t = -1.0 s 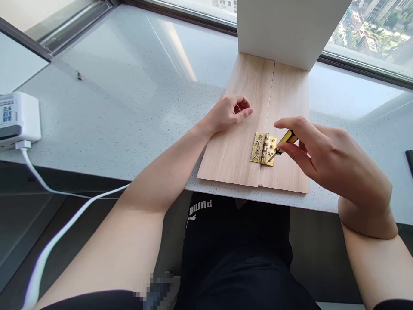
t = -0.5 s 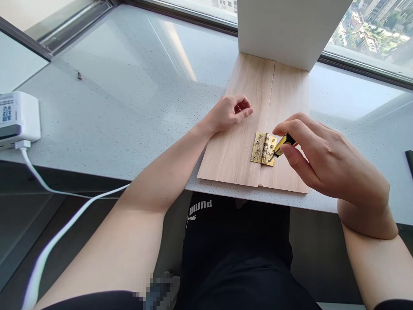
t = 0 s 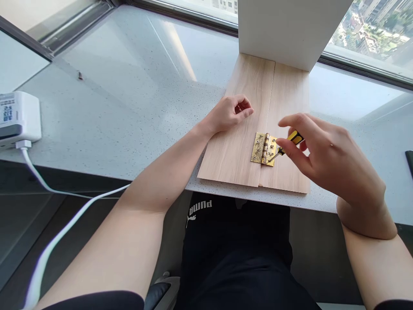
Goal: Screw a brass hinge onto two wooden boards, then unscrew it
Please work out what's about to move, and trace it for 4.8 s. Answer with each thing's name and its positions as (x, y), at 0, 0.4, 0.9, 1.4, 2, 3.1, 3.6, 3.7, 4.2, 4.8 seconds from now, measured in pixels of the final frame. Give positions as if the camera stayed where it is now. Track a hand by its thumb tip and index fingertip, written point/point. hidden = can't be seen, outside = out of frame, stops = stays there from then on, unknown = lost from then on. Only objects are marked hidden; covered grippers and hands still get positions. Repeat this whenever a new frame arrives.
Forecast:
right hand: (281, 141)/(284, 144) (286, 146)/(284, 148) (283, 139)/(278, 140) (279, 145)/(297, 152) (279, 144)/(286, 142) (283, 147)/(277, 142) (275, 149)/(303, 155) (279, 143)/(292, 149) (279, 148)/(292, 152) (286, 152)/(276, 153)

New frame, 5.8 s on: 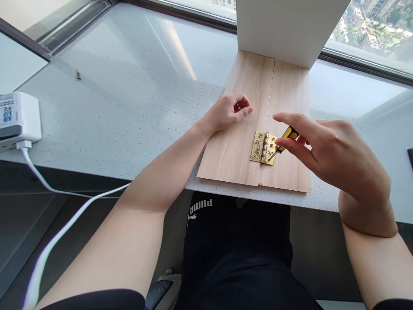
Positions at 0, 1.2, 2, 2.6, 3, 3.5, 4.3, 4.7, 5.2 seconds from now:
yellow and black screwdriver: (286, 139) (287, 144) (290, 143) (283, 142) (285, 145) (283, 146) (282, 144) (285, 145) (276, 149)
right hand: (281, 139)/(275, 127) (281, 139)/(284, 144) (277, 147)/(286, 147) (284, 144)/(276, 140) (276, 141)/(289, 152) (276, 153)/(277, 149) (280, 145)/(265, 142) (282, 147)/(273, 138) (277, 154)/(264, 152)

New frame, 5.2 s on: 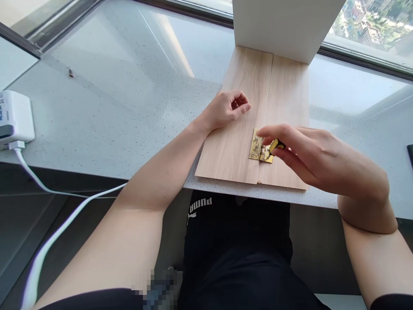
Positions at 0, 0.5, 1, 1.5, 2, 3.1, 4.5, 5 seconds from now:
yellow and black screwdriver: (274, 146) (280, 148) (277, 157) (305, 85) (293, 97) (280, 89) (258, 95) (258, 94)
left hand: (250, 107)/(247, 109) (249, 107)/(247, 108) (250, 108)/(247, 109) (249, 108)/(247, 109) (249, 108)/(247, 109) (253, 111)/(248, 113) (248, 105)/(246, 108) (220, 120)/(214, 118)
right hand: (275, 151)/(262, 149) (264, 154)/(283, 156) (263, 160)/(284, 169) (306, 73)/(316, 83) (293, 103)/(298, 100) (279, 98)/(280, 89) (252, 103)/(256, 95) (311, 163)/(313, 161)

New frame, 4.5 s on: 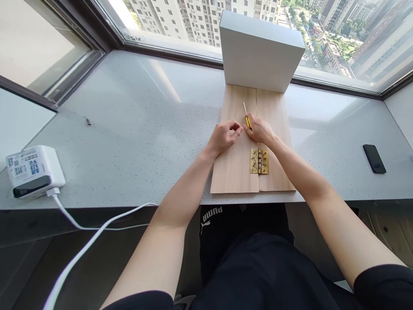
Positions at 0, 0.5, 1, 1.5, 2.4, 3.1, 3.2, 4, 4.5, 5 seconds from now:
light wooden board: (237, 140) (237, 140) (237, 140) (237, 140) (237, 140) (237, 140) (237, 140) (237, 140) (237, 140) (245, 135)
light wooden board: (274, 135) (274, 135) (274, 135) (276, 139) (283, 135) (281, 133) (283, 135) (275, 139) stops
left hand: (241, 129)/(240, 132) (221, 144)/(214, 142) (226, 169)/(214, 163) (223, 170)/(213, 164) (223, 171)/(215, 166) (222, 171)/(214, 165) (222, 171)/(214, 165) (223, 172)/(213, 165) (222, 171)/(212, 164) (218, 169)/(211, 159)
right hand: (243, 126)/(246, 118) (296, 168)/(299, 165) (287, 180)/(292, 176) (286, 182)/(291, 177) (284, 181)/(295, 170) (283, 181)/(292, 167) (288, 181)/(298, 166) (287, 182)/(293, 172) (285, 182)/(293, 173) (284, 183)/(292, 173)

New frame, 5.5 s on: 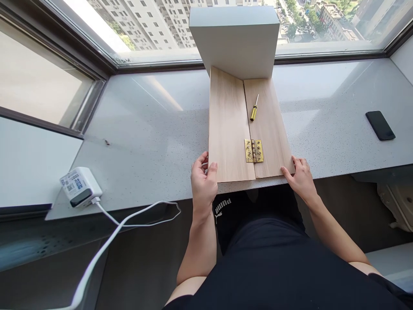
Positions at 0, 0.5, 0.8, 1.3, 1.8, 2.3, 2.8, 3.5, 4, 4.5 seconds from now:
light wooden board: (229, 124) (233, 121) (236, 120) (230, 124) (230, 128) (230, 128) (231, 129) (234, 131) (245, 134) (262, 133)
light wooden board: (267, 126) (267, 126) (267, 126) (267, 126) (267, 126) (267, 126) (267, 126) (269, 127) (279, 131) (297, 131)
brass hinge: (254, 151) (254, 151) (254, 151) (254, 151) (254, 151) (254, 151) (255, 151) (257, 152) (269, 156) (286, 155)
left hand: (214, 161)/(207, 153) (224, 157)/(215, 142) (230, 155)/(220, 139) (215, 165)/(209, 151) (219, 165)/(212, 156) (222, 162)/(211, 158) (220, 161)/(213, 156) (233, 174)/(219, 155) (241, 178)/(230, 159) (258, 178)/(249, 157)
right hand: (281, 166)/(290, 156) (281, 166)/(289, 156) (281, 166)/(289, 156) (281, 165)/(290, 156) (281, 166)/(291, 156) (281, 166)/(291, 156) (281, 165)/(290, 152) (280, 163)/(288, 150) (293, 168)/(300, 154) (310, 168)/(317, 154)

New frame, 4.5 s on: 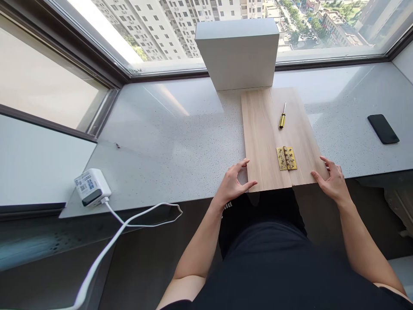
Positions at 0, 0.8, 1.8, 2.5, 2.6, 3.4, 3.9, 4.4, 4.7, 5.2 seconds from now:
light wooden board: (263, 137) (279, 130) (284, 127) (288, 128) stops
light wooden board: (297, 134) (312, 128) (317, 125) (321, 125) stops
brass hinge: (286, 158) (304, 150) (309, 145) (314, 145) stops
left hand: (258, 181)/(250, 160) (277, 173)/(271, 152) (283, 168)/(277, 150) (286, 164)/(280, 147) (286, 164)/(281, 147) (286, 166)/(284, 150) (287, 162)/(284, 149) (254, 165)/(253, 155) (244, 172)/(244, 164) (244, 172)/(244, 164)
right hand: (311, 171)/(318, 157) (328, 162)/(334, 149) (332, 158)/(337, 146) (337, 157)/(341, 146) (337, 157)/(341, 146) (339, 157)/(347, 148) (341, 156)/(346, 148) (265, 178)/(256, 171) (253, 178)/(252, 163) (253, 178)/(253, 162)

